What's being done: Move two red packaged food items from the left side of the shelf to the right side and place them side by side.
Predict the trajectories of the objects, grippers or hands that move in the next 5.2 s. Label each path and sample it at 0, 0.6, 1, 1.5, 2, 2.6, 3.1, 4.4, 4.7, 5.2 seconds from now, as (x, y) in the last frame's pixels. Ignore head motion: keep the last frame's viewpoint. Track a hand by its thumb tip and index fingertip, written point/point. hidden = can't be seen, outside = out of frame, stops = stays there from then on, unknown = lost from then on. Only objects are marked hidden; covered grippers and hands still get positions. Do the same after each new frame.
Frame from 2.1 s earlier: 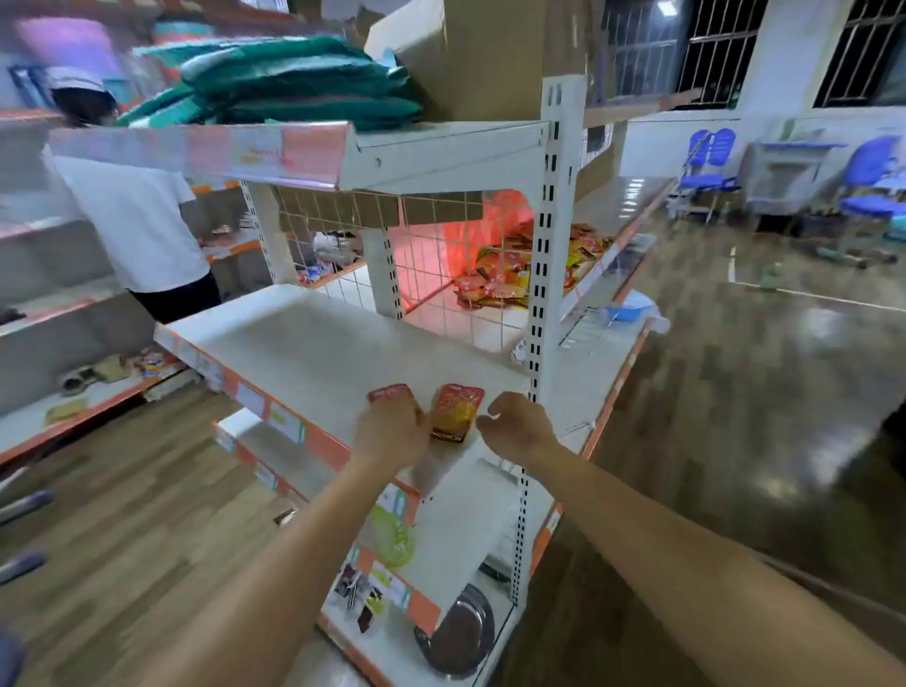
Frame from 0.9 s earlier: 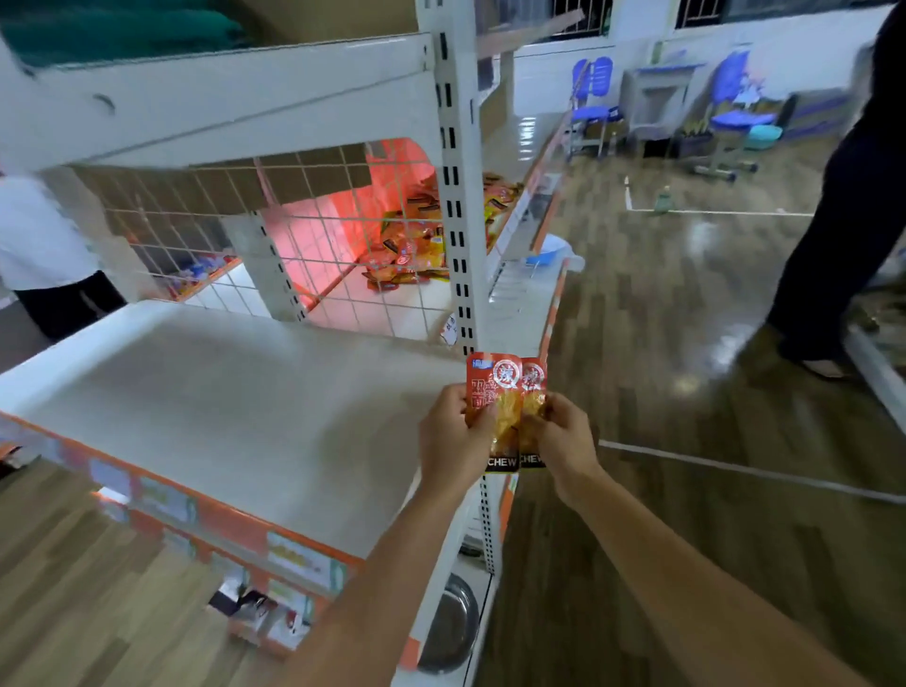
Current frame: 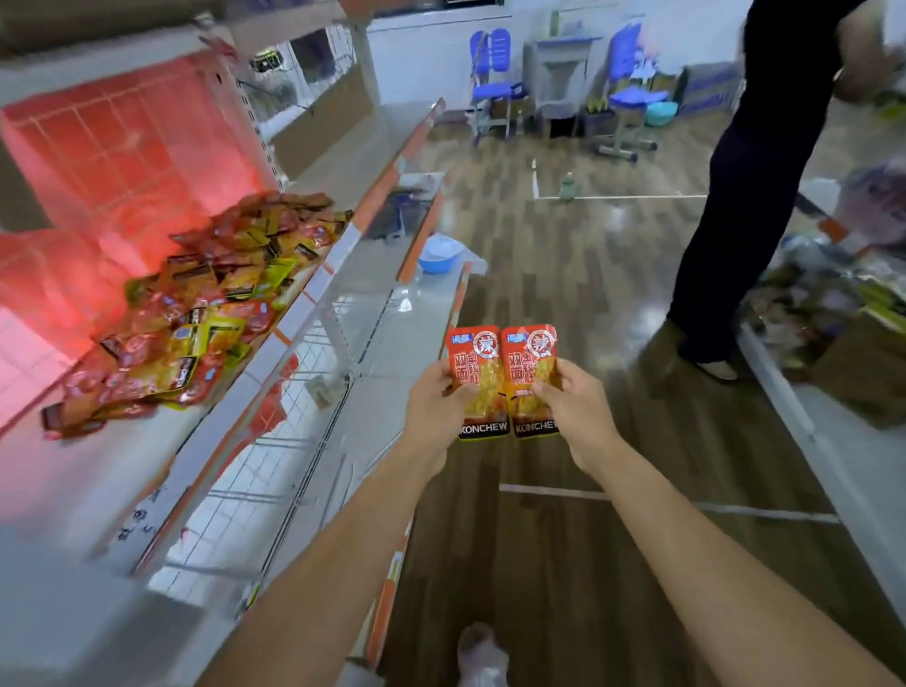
red KONCHEW snack packet: (477, 382) (486, 226) (488, 168) (465, 125) (451, 102) (417, 96) (400, 101) stops
red KONCHEW snack packet: (531, 380) (518, 217) (514, 162) (485, 114) (468, 97) (426, 94) (399, 105) (378, 105) stops
left hand: (475, 380)/(469, 366) (484, 225)/(480, 219) (486, 169)/(481, 166) (466, 135)/(459, 122) (452, 109)/(446, 102) (419, 106)/(406, 96) (401, 109)/(383, 101) (396, 107)/(383, 103) stops
right hand: (529, 372)/(529, 364) (518, 219)/(520, 211) (512, 170)/(509, 161) (487, 124)/(482, 114) (471, 107)/(466, 96) (431, 97)/(426, 90) (403, 103)/(394, 98) (391, 102)/(391, 108) stops

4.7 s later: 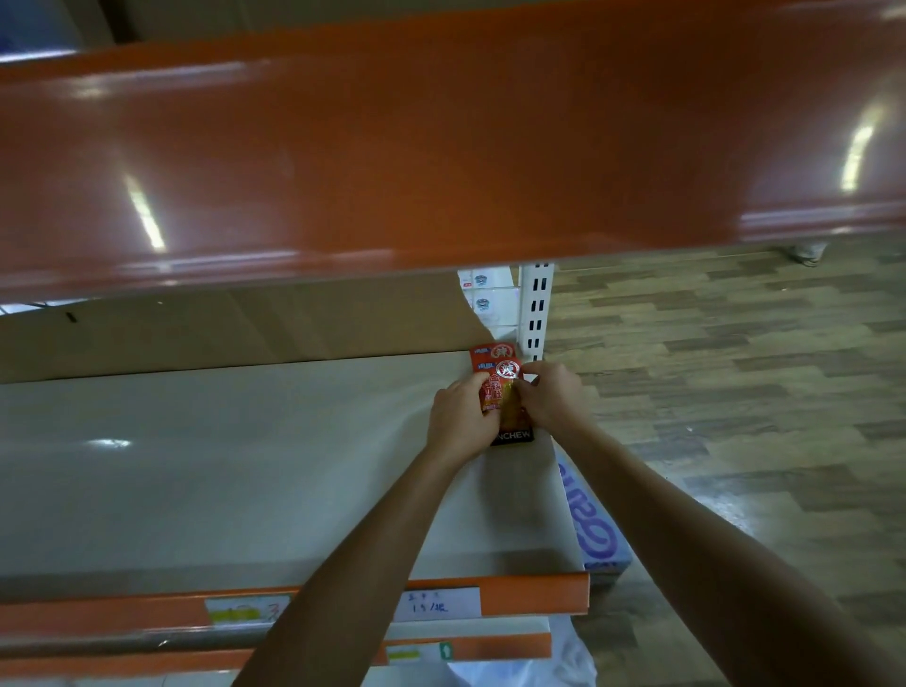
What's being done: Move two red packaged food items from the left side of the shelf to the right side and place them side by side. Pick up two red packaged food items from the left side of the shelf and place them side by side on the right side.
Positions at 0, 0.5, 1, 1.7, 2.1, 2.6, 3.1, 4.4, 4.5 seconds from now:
red KONCHEW snack packet: (508, 401) (506, 399) (483, 401) hidden hidden hidden hidden (501, 387) (501, 387)
red KONCHEW snack packet: hidden hidden hidden outside outside outside outside (151, 556) (204, 552)
red KONCHEW snack packet: hidden hidden hidden hidden hidden outside outside (112, 522) (156, 519)
left hand: (499, 404)/(489, 369) (499, 399)/(479, 365) (455, 395)/(444, 365) outside outside outside outside (119, 511)/(136, 489) (163, 496)/(174, 491)
right hand: (520, 377)/(516, 372) (523, 376)/(517, 370) (485, 373)/(478, 373) outside/(26, 490) outside outside outside (179, 569)/(195, 525) (225, 567)/(253, 518)

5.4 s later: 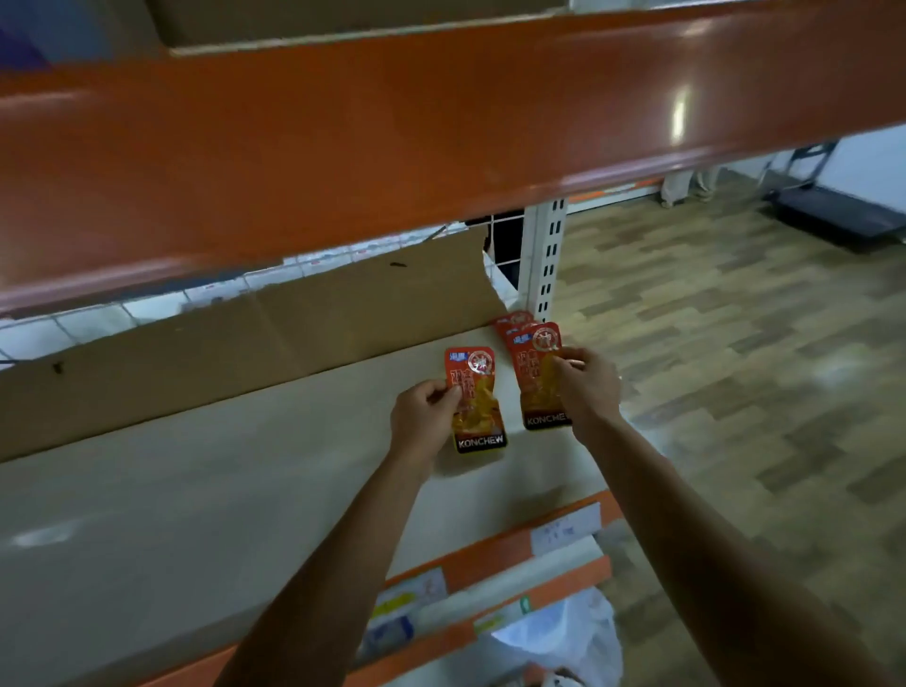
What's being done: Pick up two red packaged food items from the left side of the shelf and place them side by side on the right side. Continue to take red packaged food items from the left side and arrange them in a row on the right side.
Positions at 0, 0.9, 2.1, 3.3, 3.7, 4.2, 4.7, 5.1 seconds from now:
red KONCHEW snack packet: (539, 375) (559, 353) (540, 345) stops
red KONCHEW snack packet: (476, 398) (553, 382) (568, 387) hidden hidden hidden hidden hidden
left hand: (456, 385)/(457, 385) (528, 375)/(518, 372) (546, 371)/(529, 377) outside outside outside outside outside
right hand: (553, 359)/(553, 352) (559, 350)/(553, 347) (579, 355)/(562, 359) outside/(7, 588) outside outside outside outside

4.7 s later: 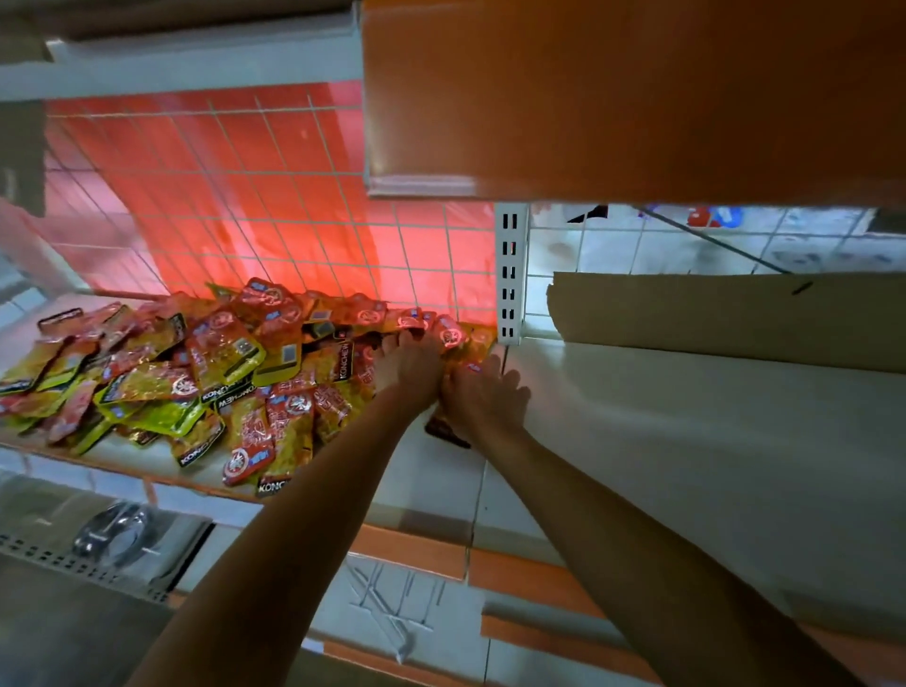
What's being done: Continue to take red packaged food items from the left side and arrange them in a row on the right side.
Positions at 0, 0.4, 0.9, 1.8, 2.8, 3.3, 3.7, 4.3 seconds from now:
red KONCHEW snack packet: (453, 411) (499, 425) (597, 423) outside outside outside outside outside
red KONCHEW snack packet: (425, 340) (450, 352) (558, 363) outside outside outside outside outside
left hand: (436, 351)/(429, 338) (468, 377)/(430, 341) (577, 400)/(525, 355) outside outside outside outside outside
right hand: (451, 385)/(461, 372) (492, 404)/(525, 372) (581, 394)/(614, 371) outside outside outside outside outside

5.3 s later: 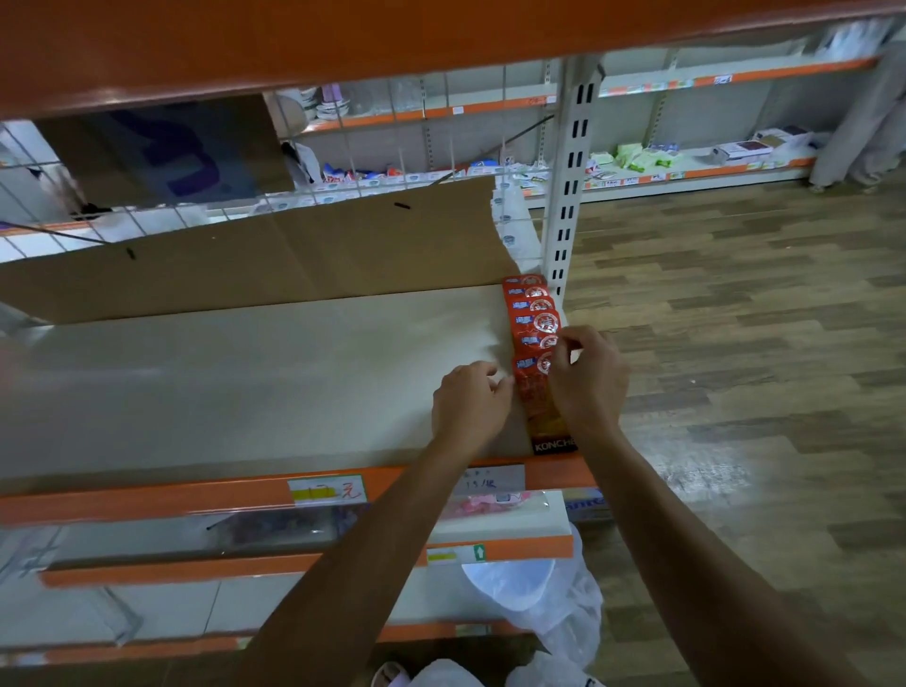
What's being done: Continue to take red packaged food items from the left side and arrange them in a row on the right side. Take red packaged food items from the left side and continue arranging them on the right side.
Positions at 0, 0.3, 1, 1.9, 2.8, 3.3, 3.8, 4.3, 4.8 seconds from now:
red KONCHEW snack packet: (544, 401) (533, 367) (550, 396) hidden hidden hidden hidden hidden (556, 389)
red KONCHEW snack packet: hidden hidden hidden hidden outside outside outside outside (207, 378)
red KONCHEW snack packet: hidden hidden hidden hidden outside outside outside outside (149, 366)
left hand: (508, 370)/(492, 364) (489, 387)/(486, 386) (529, 398)/(526, 389) (94, 465)/(91, 434) outside outside outside outside (166, 362)/(182, 361)
right hand: (564, 339)/(559, 333) (532, 358)/(537, 344) (576, 377)/(582, 367) (117, 449)/(133, 421) outside outside outside outside/(35, 341) (222, 369)/(246, 356)

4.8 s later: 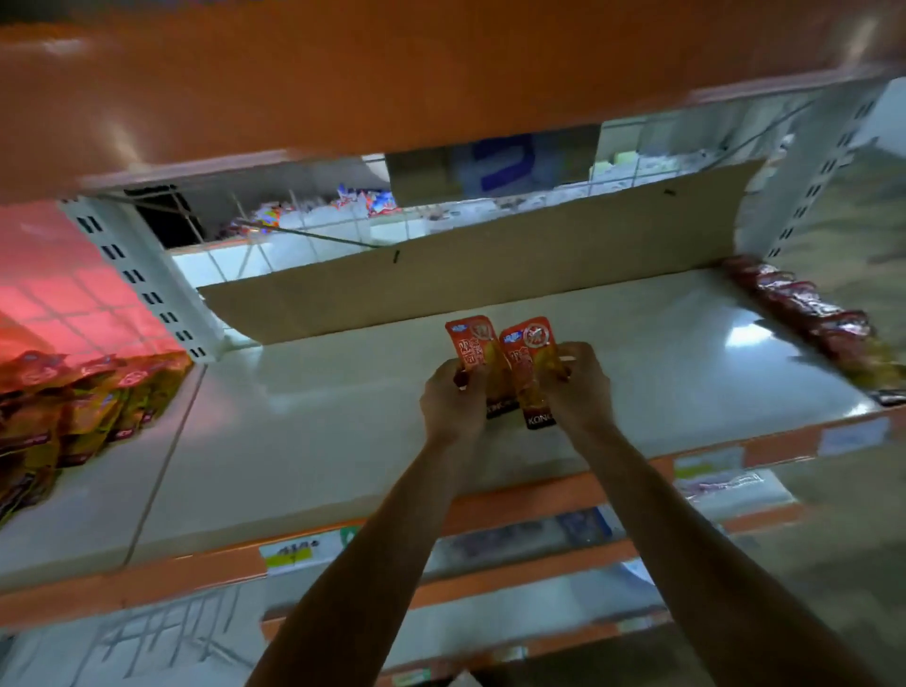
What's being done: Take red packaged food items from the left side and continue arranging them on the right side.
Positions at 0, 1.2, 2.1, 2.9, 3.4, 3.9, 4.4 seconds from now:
red KONCHEW snack packet: (534, 371) (718, 283) (729, 271) (726, 260) stops
red KONCHEW snack packet: (483, 364) (690, 306) (723, 292) (762, 288) (756, 278) stops
left hand: (480, 361)/(474, 361) (671, 314)/(655, 295) (708, 312)/(683, 286) (748, 299)/(721, 281) (730, 303)/(710, 283) (714, 264)/(711, 281) (701, 298)/(697, 269)
right hand: (540, 362)/(551, 348) (712, 300)/(697, 287) (727, 284)/(719, 278) (779, 282)/(761, 281) (766, 293)/(749, 288) (732, 305)/(719, 300) (734, 298)/(721, 302)

